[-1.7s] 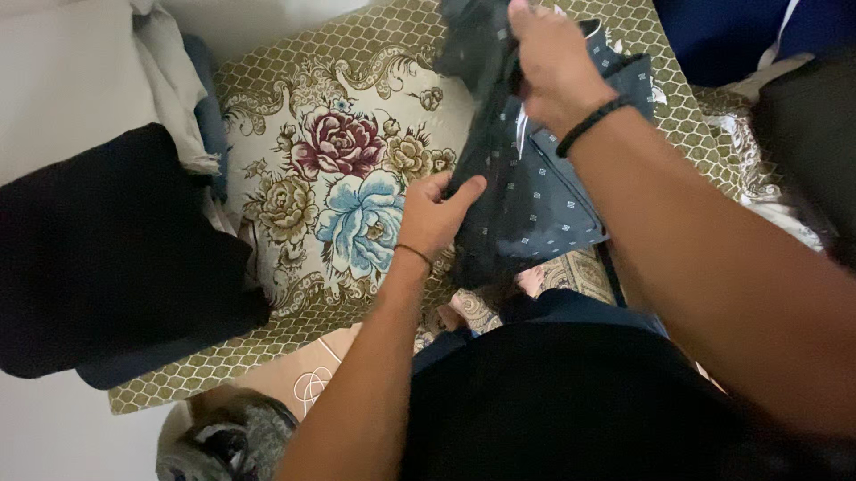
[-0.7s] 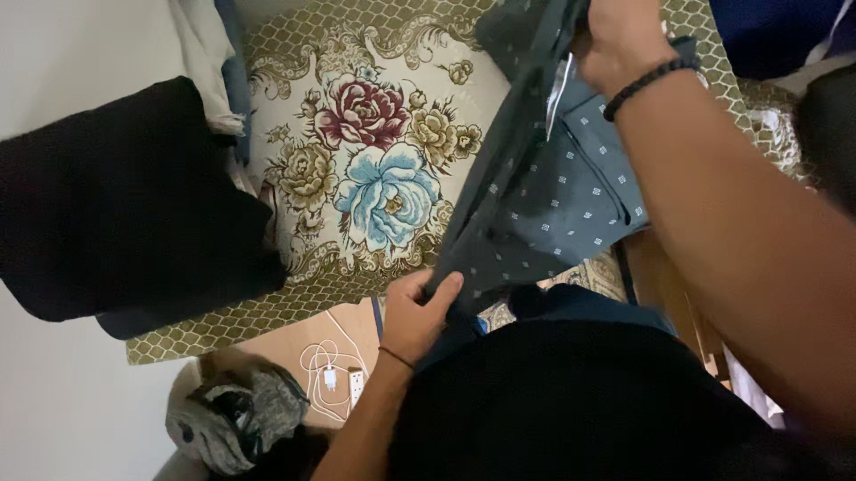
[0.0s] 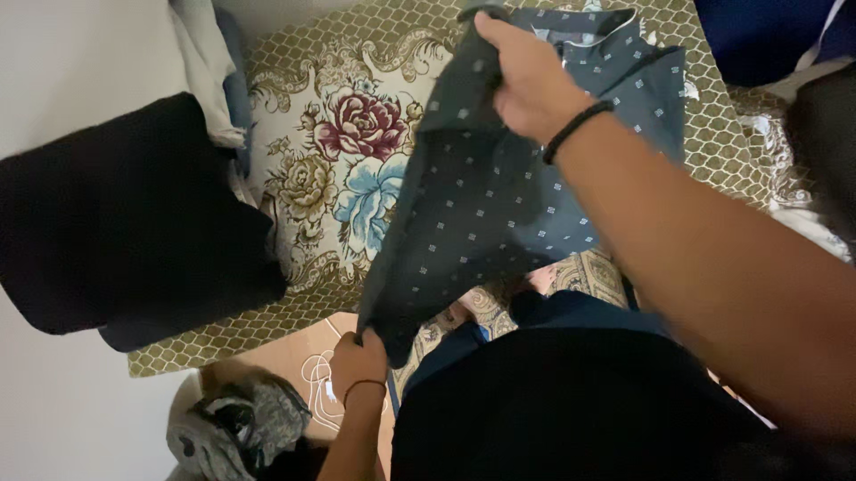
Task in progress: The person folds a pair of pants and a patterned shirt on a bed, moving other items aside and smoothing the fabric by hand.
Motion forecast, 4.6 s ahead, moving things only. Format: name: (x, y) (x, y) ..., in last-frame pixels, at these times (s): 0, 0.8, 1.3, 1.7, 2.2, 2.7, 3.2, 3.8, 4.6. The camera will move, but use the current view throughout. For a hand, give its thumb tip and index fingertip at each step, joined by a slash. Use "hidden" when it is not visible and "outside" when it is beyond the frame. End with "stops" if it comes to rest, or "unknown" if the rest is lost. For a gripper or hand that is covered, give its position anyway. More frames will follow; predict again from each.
dark gray patterned shirt: (502, 200) (492, 187) (513, 183) (515, 173) (515, 173) (513, 169) (523, 164) (531, 172) (526, 219)
left hand: (373, 328)/(364, 337) (405, 118)/(346, 66) (471, 205)/(476, 165) (410, 176)/(409, 193) (390, 177)/(387, 184) (375, 166)/(359, 161) (378, 168)/(363, 161) (375, 232)/(366, 225) (359, 280)/(353, 285)
right hand: (484, 17)/(472, 29) (405, 34)/(389, 47) (529, 143)/(532, 142) (544, 122)/(557, 110) (491, 49)/(502, 57) (483, 15)/(476, 5) (481, 45)/(480, 39) (453, 174)/(454, 153) (467, 205)/(468, 190)

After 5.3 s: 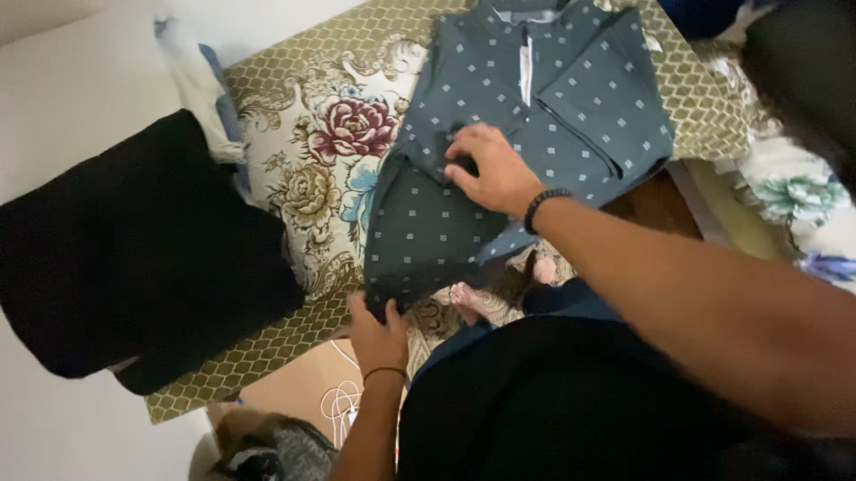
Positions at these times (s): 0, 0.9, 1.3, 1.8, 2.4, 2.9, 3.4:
dark gray patterned shirt: (502, 180) (483, 146) (495, 179) (514, 158) (519, 159) (515, 158) (519, 166)
left hand: (390, 302)/(373, 295) (407, 322)/(407, 333) (416, 314)/(420, 313) (405, 307)/(410, 305) (377, 308)/(370, 316) (381, 315)/(373, 321) (422, 318)/(410, 317)
right hand: (455, 169)/(455, 155) (593, 176)/(621, 155) (617, 156)/(629, 141) (583, 261)/(594, 252) (622, 273)/(615, 276) (622, 290)/(619, 291) (612, 295)/(614, 289)

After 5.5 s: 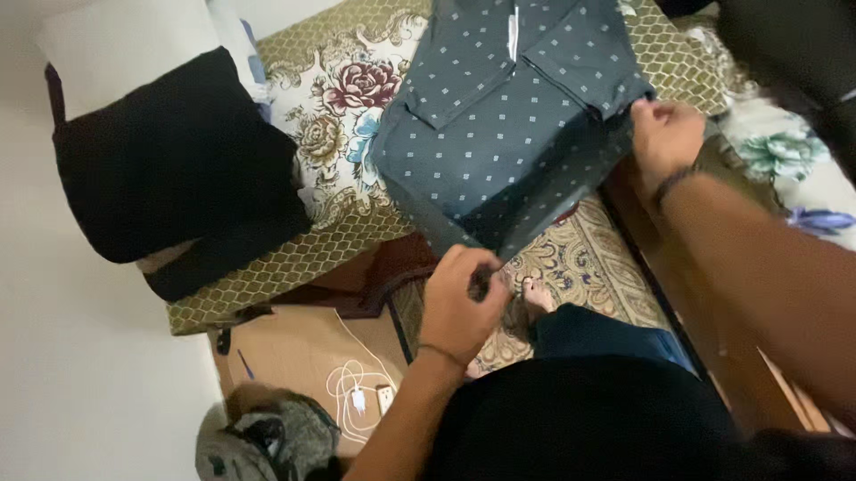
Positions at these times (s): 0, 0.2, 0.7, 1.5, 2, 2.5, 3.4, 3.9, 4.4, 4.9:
dark gray patterned shirt: (502, 140) (487, 142) (414, 183) (360, 194) (369, 198) (389, 139) (388, 138) (353, 116) (360, 113) (384, 121)
left hand: (496, 279)/(491, 269) (465, 285)/(460, 274) (310, 341)/(303, 338) (240, 347)/(231, 347) (247, 343)/(244, 347) (256, 260)/(254, 263) (287, 260)/(284, 266) (296, 221)/(296, 226) (295, 223)/(291, 225) (316, 244)/(310, 245)
right hand: (630, 107)/(636, 118) (616, 73)/(637, 83) (511, 72)/(507, 68) (442, 94)/(452, 86) (484, 101)/(457, 69) (465, 71)/(470, 49) (397, 200)/(420, 190) (329, 243)/(324, 203) (382, 243)/(360, 218) (404, 267)/(400, 258)

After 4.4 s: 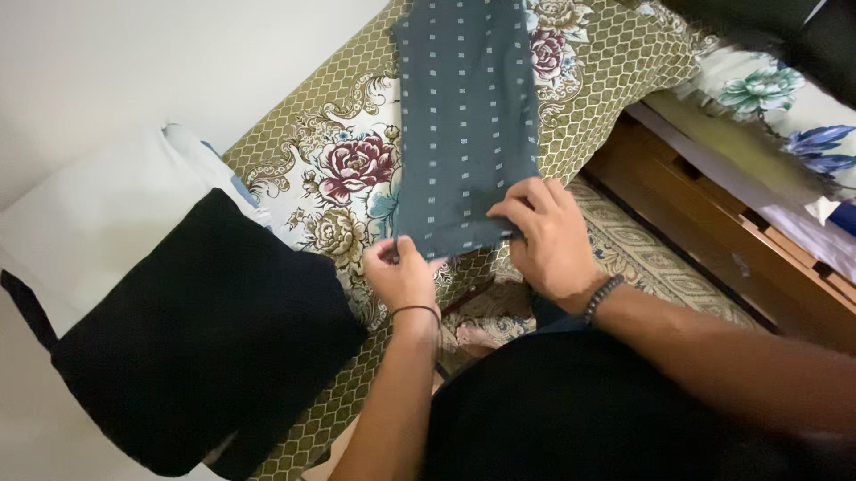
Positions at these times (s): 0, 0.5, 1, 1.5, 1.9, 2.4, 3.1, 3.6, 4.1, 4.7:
dark gray patterned shirt: (465, 100) (472, 106) (472, 106) (475, 107) (482, 110) (475, 114) (478, 94) (476, 97) (477, 106) (481, 106)
left hand: (405, 238)/(397, 241) (416, 256)/(407, 258) (408, 253)/(400, 256) (404, 252)/(398, 257) (407, 265)/(400, 268) (395, 252)/(391, 258) (426, 179)/(406, 199) (410, 211)/(404, 213) (412, 237)/(402, 237) (424, 204)/(410, 218)
right hand: (522, 236)/(497, 214) (531, 257)/(522, 249) (553, 247)/(547, 235) (564, 252)/(549, 246) (584, 265)/(572, 256) (574, 216)/(564, 213) (553, 138)/(561, 136) (551, 175)/(552, 186) (558, 200)/(556, 202) (564, 187)/(564, 194)

